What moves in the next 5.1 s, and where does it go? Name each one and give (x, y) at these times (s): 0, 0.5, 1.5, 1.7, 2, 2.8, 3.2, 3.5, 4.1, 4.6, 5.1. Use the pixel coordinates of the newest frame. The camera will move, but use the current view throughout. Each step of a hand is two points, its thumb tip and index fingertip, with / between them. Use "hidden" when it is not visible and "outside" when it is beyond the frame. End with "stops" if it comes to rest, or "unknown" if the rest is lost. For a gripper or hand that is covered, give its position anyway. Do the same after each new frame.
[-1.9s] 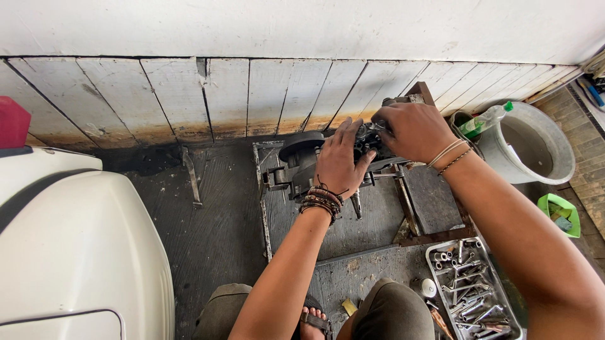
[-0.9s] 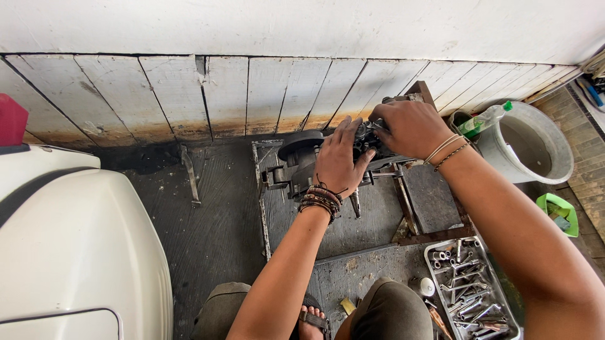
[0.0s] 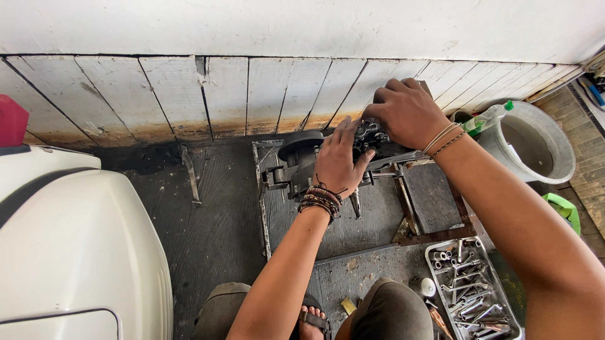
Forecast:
right hand: (378, 118)/(374, 116) (383, 131)/(381, 120) (379, 117)/(374, 116) (377, 116)/(371, 116) (378, 128)/(381, 126) (382, 123)/(379, 117) (378, 120)/(375, 118) (377, 133)/(379, 122) (383, 122)/(376, 115) (377, 132)/(377, 124) (386, 131)/(382, 121)

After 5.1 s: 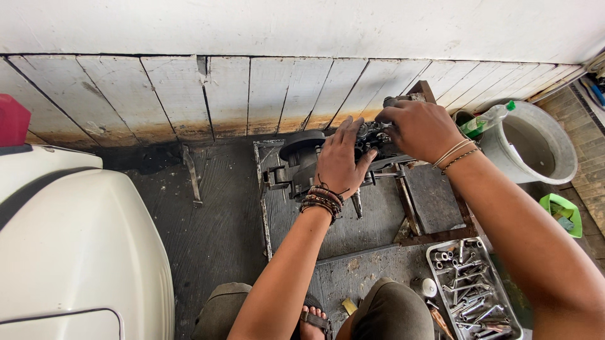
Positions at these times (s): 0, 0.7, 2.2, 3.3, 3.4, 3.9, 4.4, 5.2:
right hand: (387, 131)/(383, 121) (379, 130)/(379, 124) (381, 132)/(381, 121) (378, 134)/(382, 125) (378, 133)/(381, 122) (386, 124)/(381, 119) (377, 124)/(375, 118) (386, 126)/(381, 120)

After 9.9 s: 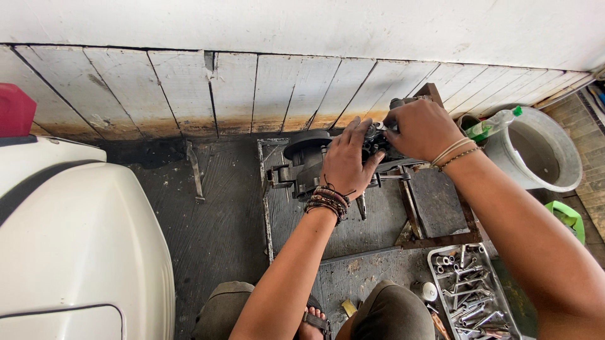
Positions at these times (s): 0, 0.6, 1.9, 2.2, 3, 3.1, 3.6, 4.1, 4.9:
right hand: (387, 129)/(386, 124) (387, 127)/(386, 123) (389, 121)/(388, 123) (391, 124)/(393, 129) (385, 131)/(392, 128) (386, 136)/(394, 135) (398, 121)/(391, 118) (385, 111)/(378, 112) (371, 126)/(377, 121)

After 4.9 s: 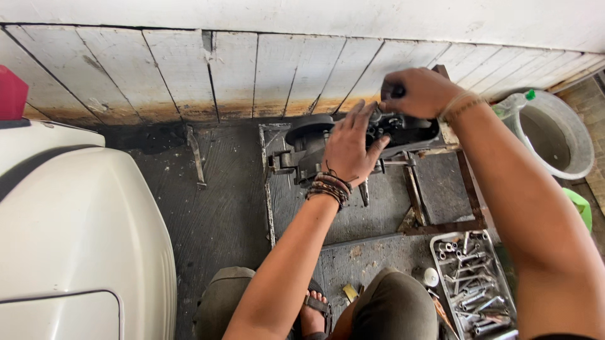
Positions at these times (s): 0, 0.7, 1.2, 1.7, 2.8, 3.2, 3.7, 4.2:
small silver wrench: (388, 102) hidden hidden hidden hidden (416, 104) (418, 158) (444, 155)
left hand: (387, 134)/(375, 101) (375, 140)/(352, 110) (370, 142)/(347, 118) (372, 146)/(347, 116) (367, 147)/(345, 119) (361, 149)/(348, 121) (362, 150)/(356, 124) (352, 144)/(353, 129)
right hand: (377, 110)/(383, 105) (382, 101)/(384, 102) (382, 101)/(387, 106) (381, 105)/(393, 102) (380, 104)/(393, 99) (409, 109)/(409, 101) (424, 162)/(421, 156) (425, 163)/(426, 158)

